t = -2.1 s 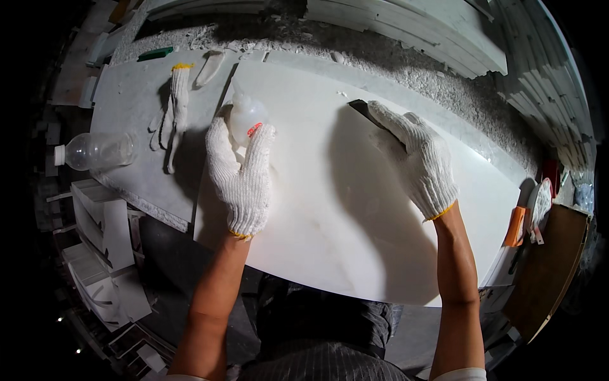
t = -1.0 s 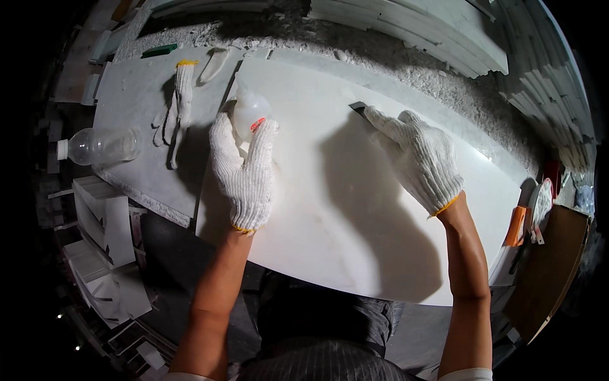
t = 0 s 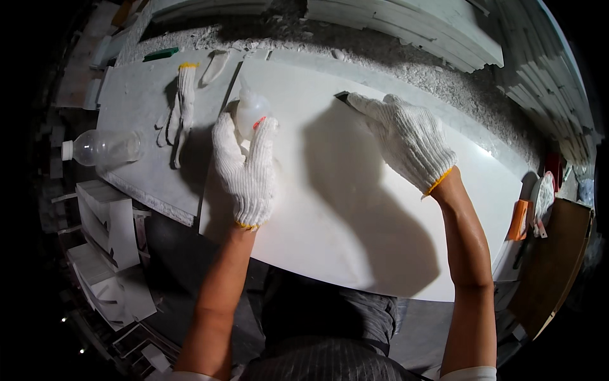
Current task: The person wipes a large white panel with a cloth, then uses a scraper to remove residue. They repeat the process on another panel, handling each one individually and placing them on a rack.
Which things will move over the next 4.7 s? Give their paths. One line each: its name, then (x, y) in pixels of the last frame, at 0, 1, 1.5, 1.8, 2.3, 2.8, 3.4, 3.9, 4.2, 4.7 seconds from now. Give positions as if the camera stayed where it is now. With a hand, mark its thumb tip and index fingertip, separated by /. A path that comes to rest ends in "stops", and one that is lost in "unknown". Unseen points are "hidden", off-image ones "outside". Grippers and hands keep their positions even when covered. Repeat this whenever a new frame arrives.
translucent squeeze bottle with nozzle: (252, 112) (262, 110) (296, 87) (300, 87) (302, 87) (304, 88) (304, 87) (286, 83) (163, 146) (126, 236)
flat metal scraper blade: (346, 99) (384, 104) (425, 135) (425, 135) (424, 134) (424, 134) (425, 133) (428, 133) (463, 171) (445, 267)
left hand: (270, 120)/(247, 111) (272, 121)/(249, 101) (281, 98)/(288, 72) (280, 93)/(293, 70) (280, 94)/(295, 71) (281, 94)/(297, 69) (281, 94)/(296, 70) (274, 92)/(274, 69) (180, 148)/(171, 143) (145, 236)/(129, 219)
right hand: (371, 120)/(360, 101) (409, 136)/(400, 107) (431, 168)/(437, 139) (430, 168)/(438, 139) (430, 168)/(437, 138) (430, 169)/(438, 138) (430, 168)/(436, 138) (431, 168)/(438, 139) (461, 200)/(471, 174) (439, 285)/(453, 264)

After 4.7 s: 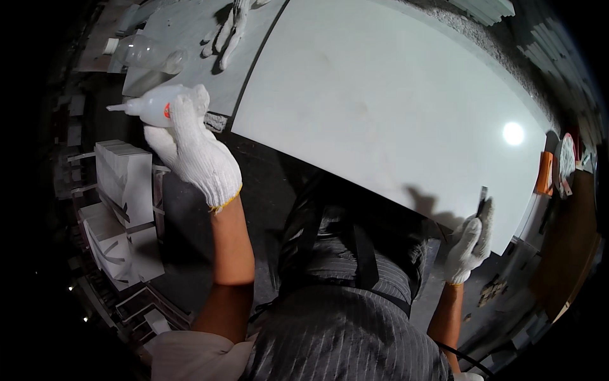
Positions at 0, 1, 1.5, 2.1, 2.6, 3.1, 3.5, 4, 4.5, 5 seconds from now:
translucent squeeze bottle with nozzle: (155, 105) (212, 122) (174, 113) (172, 84) (186, 83) (188, 80) (189, 79) (204, 94) (303, 88) (269, 23)
flat metal scraper blade: (482, 201) (411, 223) (501, 190) (510, 190) (509, 192) (505, 190) (502, 191) (499, 193) (494, 192) (493, 190)
left hand: (179, 100)/(164, 93) (219, 127)/(205, 108) (180, 112)/(171, 102) (181, 85)/(173, 79) (191, 85)/(187, 78) (193, 83)/(189, 78) (192, 83)/(189, 79) (210, 97)/(200, 87) (313, 96)/(299, 76) (286, 26)/(277, 23)
right hand: (478, 221)/(490, 199) (420, 241)/(421, 226) (494, 205)/(496, 195) (502, 203)/(499, 195) (501, 207)/(500, 198) (499, 204)/(499, 197) (495, 206)/(496, 197) (491, 207)/(493, 197) (489, 207)/(491, 195) (490, 205)/(488, 195)

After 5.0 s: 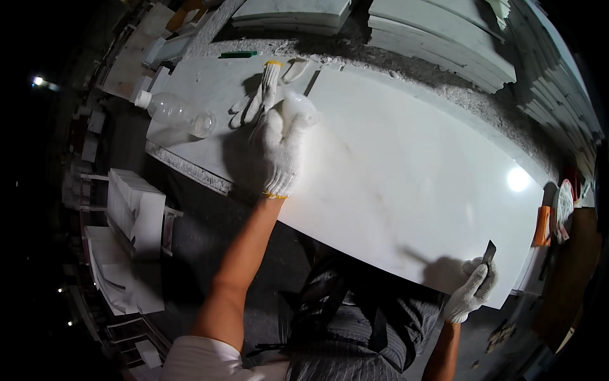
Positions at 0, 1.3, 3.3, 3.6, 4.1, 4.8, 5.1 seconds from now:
translucent squeeze bottle with nozzle: (296, 109) (264, 114) (277, 116) (281, 121) stops
flat metal scraper blade: (489, 254) hidden (438, 134) (356, 104) (334, 97) stops
left hand: (312, 115)/(303, 108) (264, 116)/(255, 107) (284, 123)/(277, 118) (291, 123)/(284, 126) (293, 125)/(279, 117) stops
right hand: (485, 269)/(484, 259) (559, 224)/(560, 219) (460, 148)/(454, 140) (374, 111)/(373, 106) (352, 108)/(351, 93) (355, 109)/(351, 106) (345, 112)/(348, 96)

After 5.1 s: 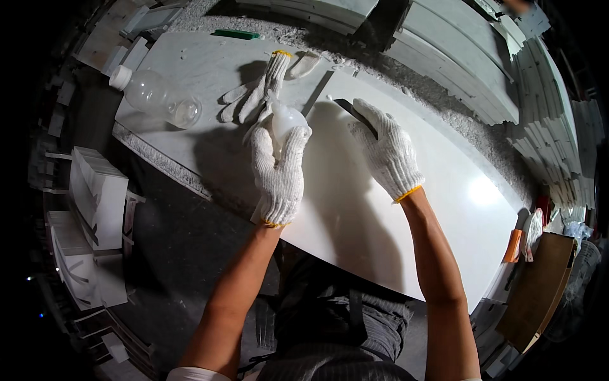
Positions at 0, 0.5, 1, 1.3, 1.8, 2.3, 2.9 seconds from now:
translucent squeeze bottle with nozzle: (287, 122) (287, 122) (287, 122) (287, 122) (267, 92) (286, 106) hidden
flat metal scraper blade: (350, 109) (337, 101) (336, 109) (328, 100) (332, 90) (391, 99) (473, 196)
left hand: (302, 130)/(284, 117) (302, 130)/(280, 115) (298, 129)/(283, 120) (298, 128)/(285, 116) (279, 101)/(267, 94) (296, 118)/(279, 102) (285, 113)/(284, 90)
right hand: (357, 125)/(360, 105) (348, 121)/(347, 103) (354, 129)/(347, 110) (342, 120)/(338, 104) (350, 110)/(339, 92) (403, 125)/(393, 96) (466, 217)/(477, 198)

